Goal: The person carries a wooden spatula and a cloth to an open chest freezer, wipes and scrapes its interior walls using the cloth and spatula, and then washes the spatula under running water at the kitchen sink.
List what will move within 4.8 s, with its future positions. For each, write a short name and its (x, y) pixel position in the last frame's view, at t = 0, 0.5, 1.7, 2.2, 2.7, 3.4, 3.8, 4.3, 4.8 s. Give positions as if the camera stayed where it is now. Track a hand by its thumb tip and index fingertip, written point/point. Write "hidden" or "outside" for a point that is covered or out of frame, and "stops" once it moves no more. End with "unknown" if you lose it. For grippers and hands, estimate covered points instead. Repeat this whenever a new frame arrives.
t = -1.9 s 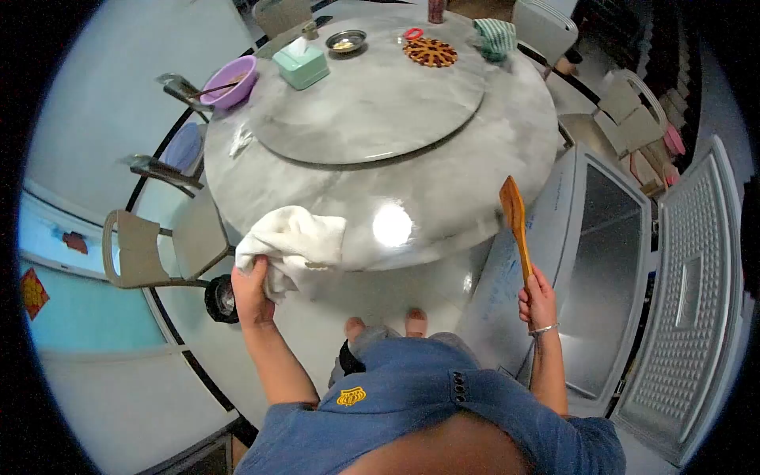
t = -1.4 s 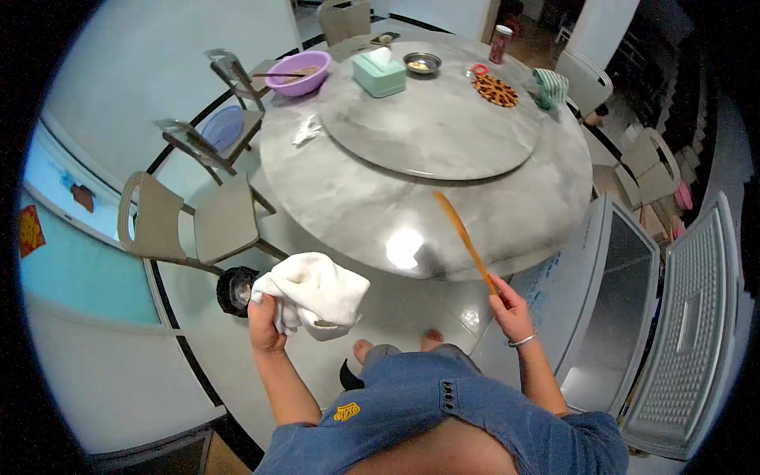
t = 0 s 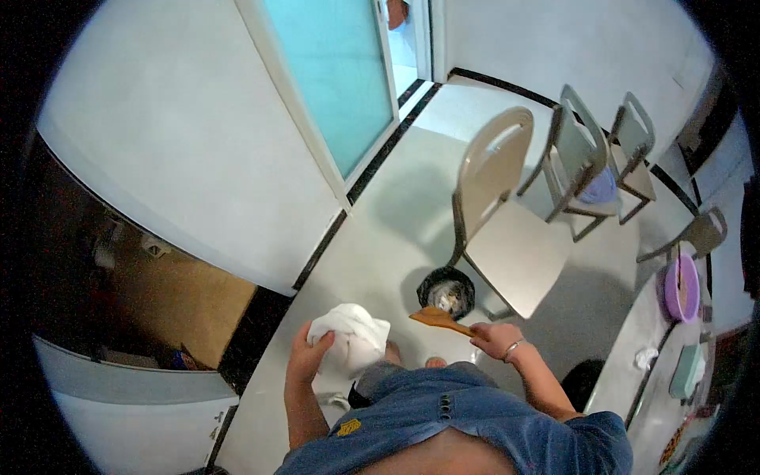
white cloth: (351, 335) (294, 196) (401, 43) (428, 26) (413, 21) (380, 17) (361, 14) (324, 17) (301, 18)
wooden spatula: (445, 322) (353, 215) (428, 63) (473, 57) (425, 32) (385, 22) (369, 24) (337, 24) (312, 23)
left hand: (334, 333)/(330, 324) (281, 190)/(282, 190) (401, 40)/(399, 44) (429, 25)/(428, 27) (413, 20)/(410, 23) (380, 16)/(376, 18) (362, 12)/(358, 15) (325, 16)/(323, 18) (302, 18)/(301, 19)
right hand: (473, 340)/(476, 330) (374, 223)/(380, 224) (436, 63)/(440, 68) (478, 55)/(483, 59) (434, 30)/(435, 34) (393, 19)/(392, 22) (375, 20)/(375, 23) (345, 20)/(346, 23) (318, 20)/(319, 21)

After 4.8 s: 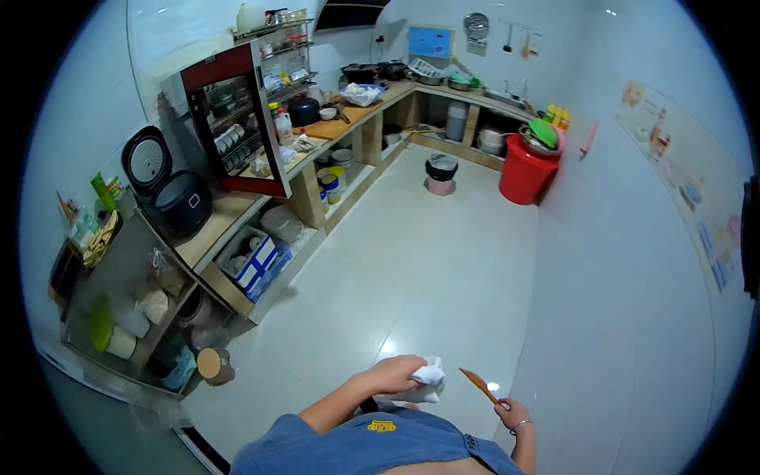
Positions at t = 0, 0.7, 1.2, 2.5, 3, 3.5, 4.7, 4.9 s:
white cloth: (426, 376) (444, 213) (440, 160) (323, 146) (311, 152) (310, 151) (307, 139) (319, 146)
wooden spatula: (483, 387) (478, 251) (478, 191) (415, 148) (406, 144) stops
clear plastic bag with purple print: (302, 145) (302, 145) (302, 145) (302, 145) (302, 145) (283, 140) (293, 128) (306, 137)
left hand: (418, 385)/(425, 372) (439, 212)/(446, 206) (442, 148)/(440, 156) (306, 135)/(298, 144) (296, 144)/(282, 143) (292, 143)/(287, 146) (285, 133)/(285, 133) (298, 142)/(299, 141)
right hand: (493, 409)/(498, 405) (493, 257)/(496, 259) (492, 192)/(493, 194) (426, 144)/(428, 145) (416, 139)/(418, 141) stops

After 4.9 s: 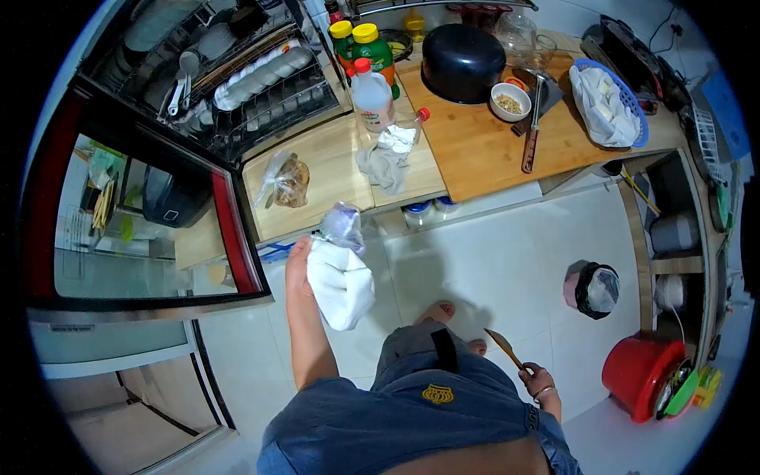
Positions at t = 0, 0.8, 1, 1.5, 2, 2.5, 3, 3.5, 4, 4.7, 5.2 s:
white cloth: (341, 283) (504, 359) (556, 361) (639, 342) (693, 298) (718, 286) (725, 261) (732, 238) (737, 255) stops
wooden spatula: (508, 350) (536, 402) (550, 418) (620, 394) (688, 363) (725, 334) (739, 304) (745, 276) (734, 286) (726, 276) (734, 271)
clear plastic bag with purple print: (342, 226) (508, 283) (567, 289) (646, 291) (692, 269) (715, 266) (719, 246) (728, 234) (732, 256) (724, 261) (724, 257)
left hand: (310, 239)/(311, 241) (504, 286)/(520, 286) (576, 302)/(589, 302) (660, 294)/(663, 301) (703, 265)/(705, 272) (724, 261)/(725, 268) (728, 241)/(728, 244) (734, 222)/(735, 226) (738, 244)/(738, 248) stops
right hand: (520, 372)/(525, 366) (537, 421)/(538, 417) (548, 436)/(549, 432) (613, 417)/(610, 412) (680, 387)/(682, 376) (719, 353)/(721, 343) (740, 313)/(737, 308) (743, 276)/(743, 276) (737, 283)/(734, 284) (733, 280)/(731, 280) (738, 266)/(735, 268)

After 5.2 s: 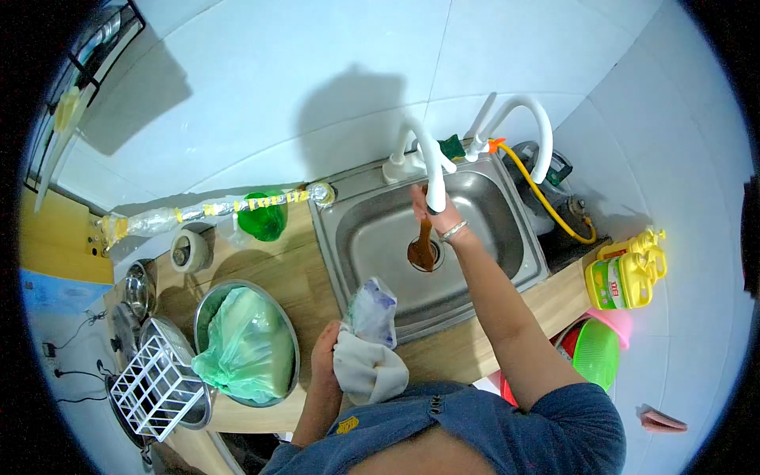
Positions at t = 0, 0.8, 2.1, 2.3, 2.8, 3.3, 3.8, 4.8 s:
white cloth: (369, 368) (367, 363) (365, 370) (367, 370) (367, 369) (368, 370) (369, 370) (352, 359)
clear plastic bag with purple print: (373, 312) (370, 308) (367, 313) (368, 313) (368, 312) (369, 314) (370, 313) (347, 303)
left hand: (334, 325)/(346, 327) (330, 320)/(348, 322) (329, 326)/(339, 331) (331, 326)/(339, 330) (333, 327)/(341, 330) (335, 327)/(342, 328) (335, 326)/(344, 329) (315, 319)/(322, 324)
right hand: (414, 188)/(415, 205) (431, 181)/(433, 187) (418, 195)/(419, 205) (410, 199)/(416, 206) (423, 196)/(423, 203) (419, 201)/(418, 204) (424, 206)/(425, 210) (417, 194)/(415, 204)

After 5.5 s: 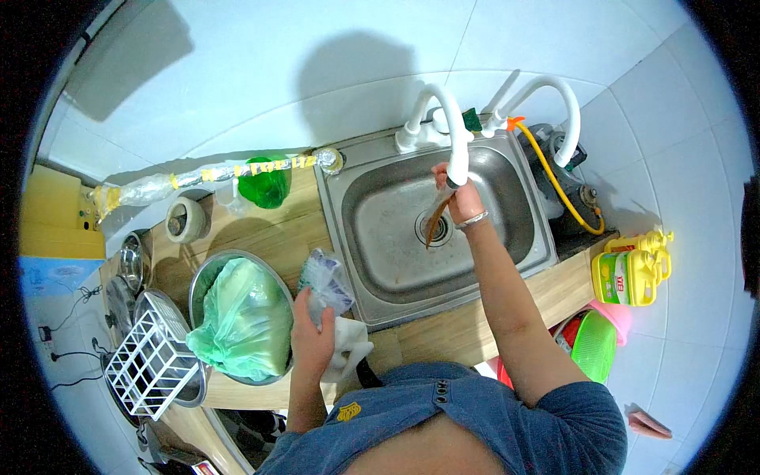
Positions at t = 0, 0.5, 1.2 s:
white cloth: (349, 347) (405, 309) (410, 309)
wooden spatula: (436, 217) (433, 234) (432, 234)
left hand: (320, 309)/(303, 291) (420, 258)/(410, 242) (433, 265)/(424, 264)
right hand: (445, 168)/(439, 169) (433, 184)/(429, 182) (434, 208)/(431, 201)

